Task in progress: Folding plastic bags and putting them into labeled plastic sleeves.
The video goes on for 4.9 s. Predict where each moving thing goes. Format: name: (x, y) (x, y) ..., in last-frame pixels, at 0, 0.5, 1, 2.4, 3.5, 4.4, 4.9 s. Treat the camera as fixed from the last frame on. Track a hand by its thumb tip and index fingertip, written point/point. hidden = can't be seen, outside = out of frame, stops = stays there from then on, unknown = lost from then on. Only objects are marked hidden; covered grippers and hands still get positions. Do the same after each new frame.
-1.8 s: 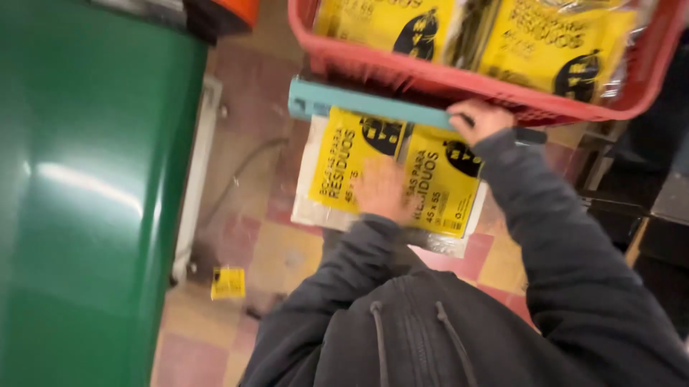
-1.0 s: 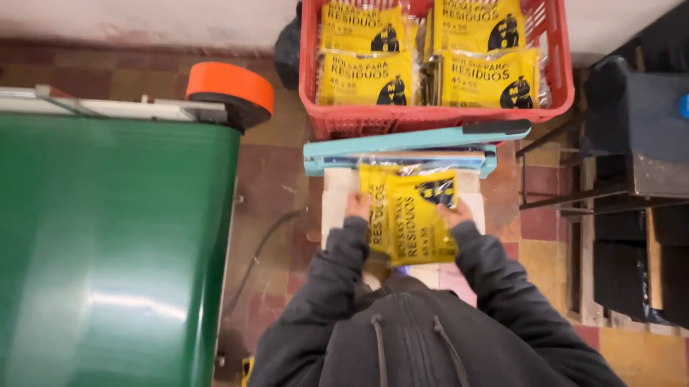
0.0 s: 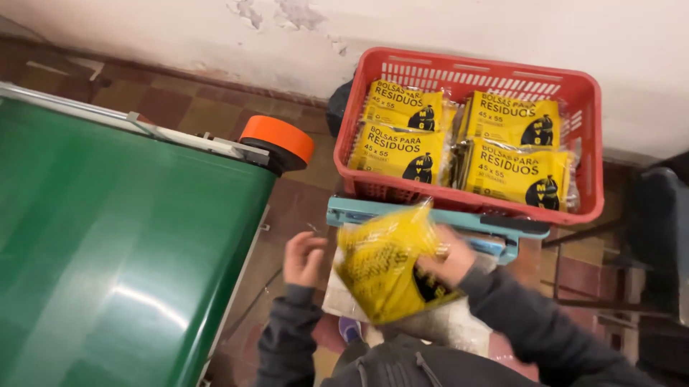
yellow pack of garbage bags: (393, 263) (413, 101) (368, 102) hidden hidden hidden hidden
stack of black plastic bags: hidden hidden hidden (83, 288) (81, 265) (76, 291) (89, 284)
left hand: (318, 252)/(309, 235) (307, 318)/(303, 312) (284, 335)/(278, 354) (188, 353)/(165, 338) (95, 313)/(93, 313) (86, 324)/(85, 327) (137, 290)/(104, 286)
right hand: (421, 260)/(421, 231) (439, 90)/(441, 91) (368, 108)/(370, 88) (219, 233)/(232, 206) (107, 211)/(85, 192) (172, 258)/(159, 256) (130, 281)/(106, 258)

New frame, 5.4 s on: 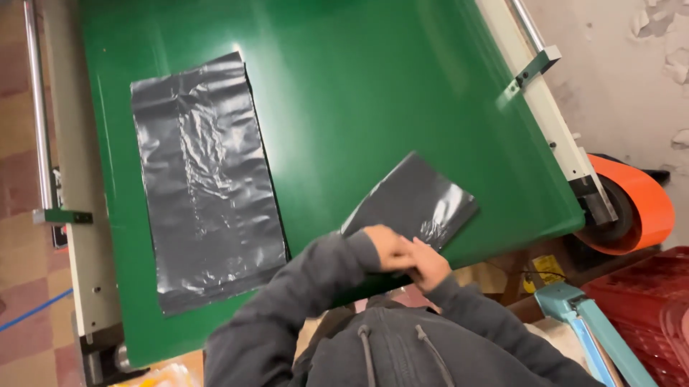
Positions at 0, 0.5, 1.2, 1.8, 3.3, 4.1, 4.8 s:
stack of black plastic bags: (411, 210) (418, 210) (387, 216) stops
stack of black plastic bags: (207, 183) (207, 183) (202, 183) (241, 197) (251, 228) (253, 225) (300, 224)
left hand: (402, 260)/(395, 255) (380, 206)/(368, 200) (261, 295)/(239, 269) (196, 256)/(192, 250) (166, 222)/(165, 217) (229, 279)/(226, 275) (251, 227)/(234, 223)
right hand: (408, 264)/(403, 240) (451, 218)/(449, 218) (277, 221)/(290, 239) (355, 197)/(366, 222) (276, 250)/(263, 230) (246, 283)/(224, 257) (331, 233)/(345, 238)

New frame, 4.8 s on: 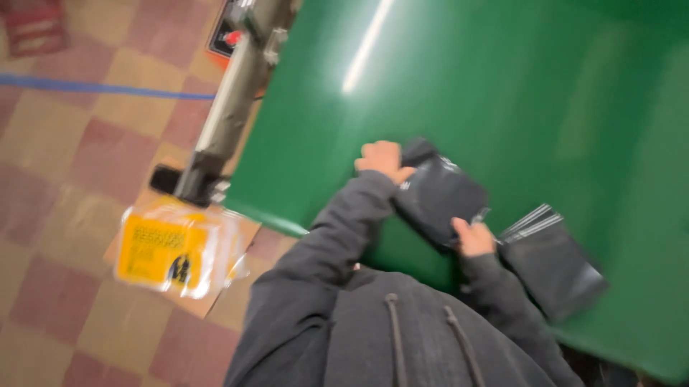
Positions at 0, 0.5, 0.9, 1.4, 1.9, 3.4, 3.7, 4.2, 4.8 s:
stack of black plastic bags: (553, 263) (553, 263) (553, 263) (553, 263) (553, 263) (553, 263) (553, 263) (542, 265) (530, 267)
stack of black plastic bags: (441, 196) (431, 195) (449, 200) (441, 213) (448, 266) (388, 245) (393, 256) hidden hidden
yellow labeled plastic sleeve: (167, 250) (167, 250) (160, 255) (159, 243) (375, 156) (371, 171) (364, 211) (373, 165) (383, 193)
left hand: (414, 171)/(398, 154) (349, 293)/(349, 281) (209, 267)/(198, 262) (189, 245)/(189, 244) (388, 208)/(383, 194) (342, 224)/(338, 221) (336, 260)/(328, 256) (204, 260)/(193, 258) (184, 240)/(185, 239)
right hand: (456, 222)/(461, 235) (439, 208)/(439, 187) (457, 214)/(465, 200) (455, 221)/(459, 205) (472, 272)/(472, 247) (423, 217)/(424, 223) (442, 240)/(441, 248) (483, 170)/(485, 178) (542, 273)/(554, 248)

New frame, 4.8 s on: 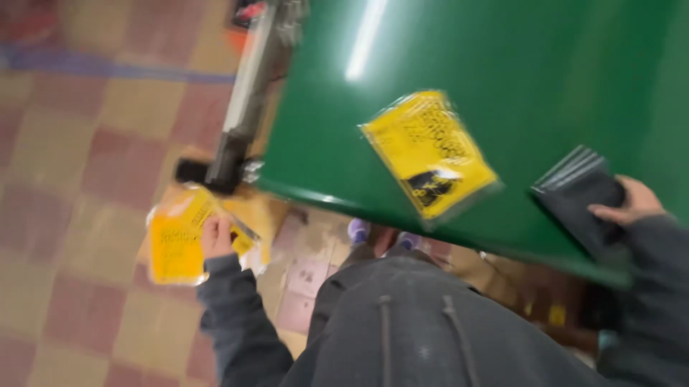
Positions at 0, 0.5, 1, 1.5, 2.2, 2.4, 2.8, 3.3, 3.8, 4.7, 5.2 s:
stack of black plastic bags: (584, 202) (592, 196) (600, 264) (543, 235) (539, 228) (541, 256) (633, 137) hidden hidden hidden hidden
yellow labeled plastic sleeve: (194, 228) (553, 110) (539, 128) (564, 129) (548, 156) (548, 203) (609, 122) (421, 145) (420, 144) (602, 242) outside
left hand: (228, 218)/(228, 217) (552, 162)/(553, 158) (546, 183)/(545, 175) (574, 209)/(596, 184) (502, 185)/(499, 181) (502, 230)/(500, 223) (521, 139)/(518, 127) (436, 179)/(426, 170) (473, 169)/(443, 119) (572, 263)/(636, 205) outside
right hand: (592, 210)/(601, 184) (595, 209)/(633, 200) (615, 274)/(617, 258) (547, 231)/(555, 218) (571, 211)/(566, 222) (566, 259)/(563, 266) outside (485, 163)/(488, 167) (483, 168)/(487, 164) (685, 303)/outside outside

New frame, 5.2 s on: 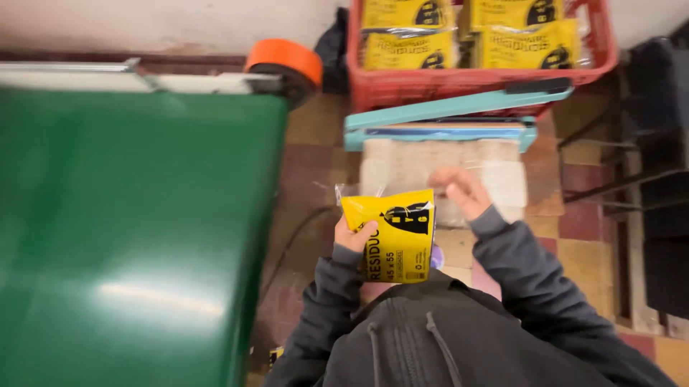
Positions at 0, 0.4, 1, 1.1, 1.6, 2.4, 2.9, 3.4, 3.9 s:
teal heat sealer arm: (458, 105) (458, 105) (458, 105) (458, 105) (458, 105) (458, 105) (455, 108) (440, 124) (440, 122)
yellow labeled plastic sleeve: hidden hidden (467, 200) (474, 195) (483, 183) (487, 156) (486, 163) stops
yellow labeled plastic sleeve: (390, 236) (423, 209) (409, 199) (412, 196) (411, 185) (412, 170) (412, 164) stops
left hand: (375, 223)/(371, 206) (393, 182)/(397, 184) (384, 158)/(381, 162) (385, 155)/(382, 159) (381, 143)/(378, 146) (388, 133)/(380, 136) (491, 175)/(482, 140) (487, 183)/(480, 151) (506, 177)/(499, 158)
right hand: (445, 186)/(436, 174) (461, 178)/(456, 181) (492, 167)/(491, 165) (502, 162)/(502, 161) (511, 146)/(514, 147) (518, 124)/(531, 125) (485, 99)/(490, 96) (475, 115)/(478, 111) (475, 113)/(478, 108)

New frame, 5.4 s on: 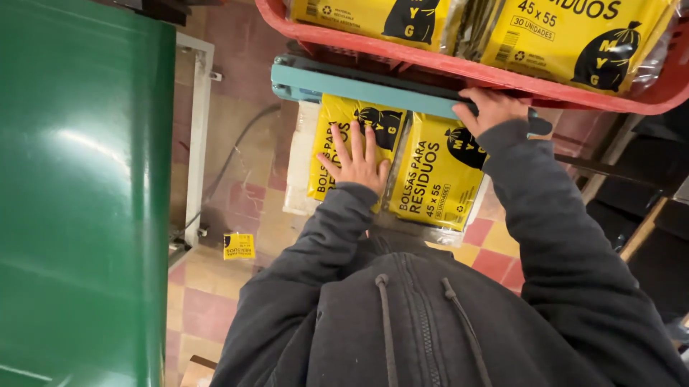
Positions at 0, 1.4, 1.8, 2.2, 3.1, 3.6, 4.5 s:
teal heat sealer arm: (407, 99) (425, 111) stops
yellow labeled plastic sleeve: (439, 174) (442, 185) (444, 178) (382, 188) outside outside hidden
yellow labeled plastic sleeve: (355, 151) (359, 156) (369, 159) (350, 170) hidden hidden hidden
left hand: (386, 161)/(366, 128) (357, 149)/(317, 118) (351, 135)/(341, 131) (370, 170)/(364, 145) (356, 215)/(334, 212) (367, 220)/(360, 229) outside
right hand: (455, 108)/(464, 94) (465, 181)/(482, 172) (466, 177)/(472, 167) (407, 184)/(414, 169) outside (488, 34)/(494, 13) outside

